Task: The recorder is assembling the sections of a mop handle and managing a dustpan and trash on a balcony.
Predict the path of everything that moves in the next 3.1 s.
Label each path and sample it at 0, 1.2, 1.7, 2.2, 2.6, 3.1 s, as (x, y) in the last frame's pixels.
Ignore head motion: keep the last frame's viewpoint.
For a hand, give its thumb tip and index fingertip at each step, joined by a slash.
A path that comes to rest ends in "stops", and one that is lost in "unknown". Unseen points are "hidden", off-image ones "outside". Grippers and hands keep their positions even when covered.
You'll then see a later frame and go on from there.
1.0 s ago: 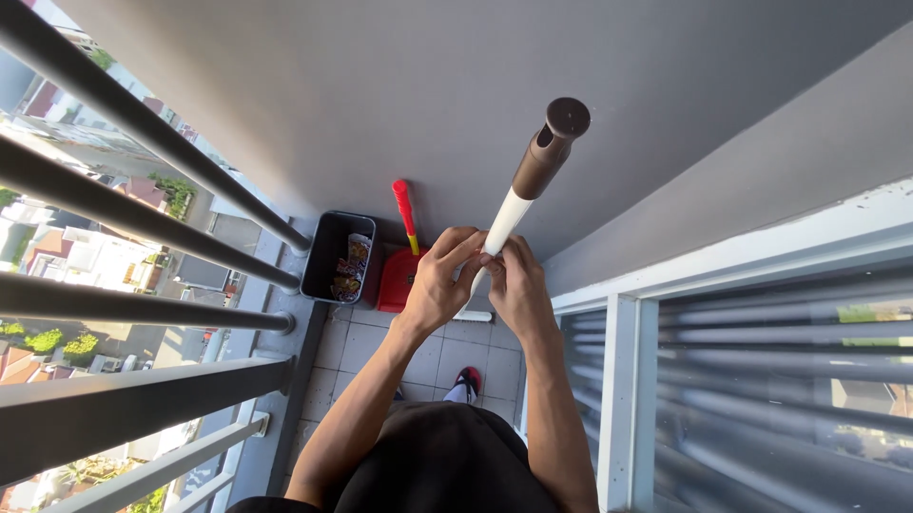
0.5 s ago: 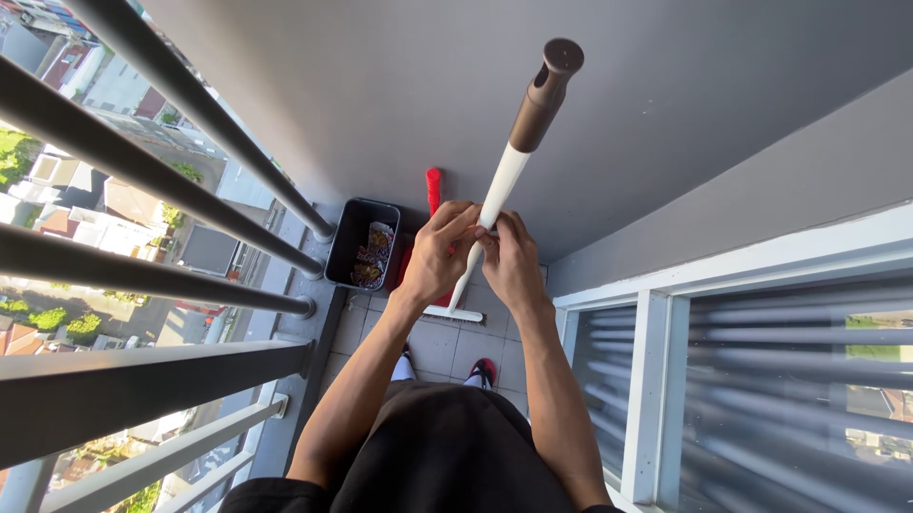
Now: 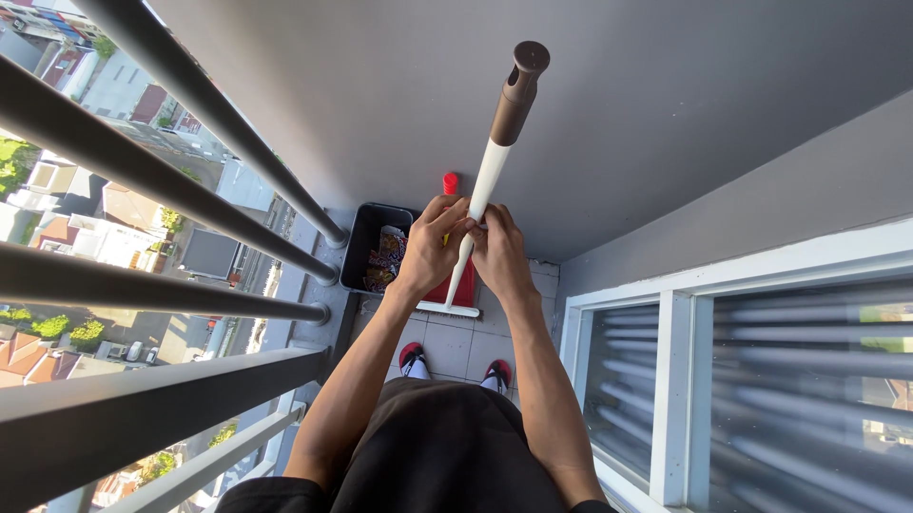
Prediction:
white long-handled mop with brown grip: (478, 204) (459, 149) (462, 129) (457, 135) (454, 160) (454, 160)
left hand: (471, 222)/(476, 198) (446, 164)/(451, 133) (453, 151)/(453, 124) (450, 156)/(446, 127) (435, 208)/(433, 178) (444, 280)/(436, 251)
right hand: (469, 222)/(472, 211) (449, 164)/(453, 154) (455, 153)/(463, 119) (452, 157)/(477, 123) (458, 196)/(470, 167) (492, 244)/(493, 207)

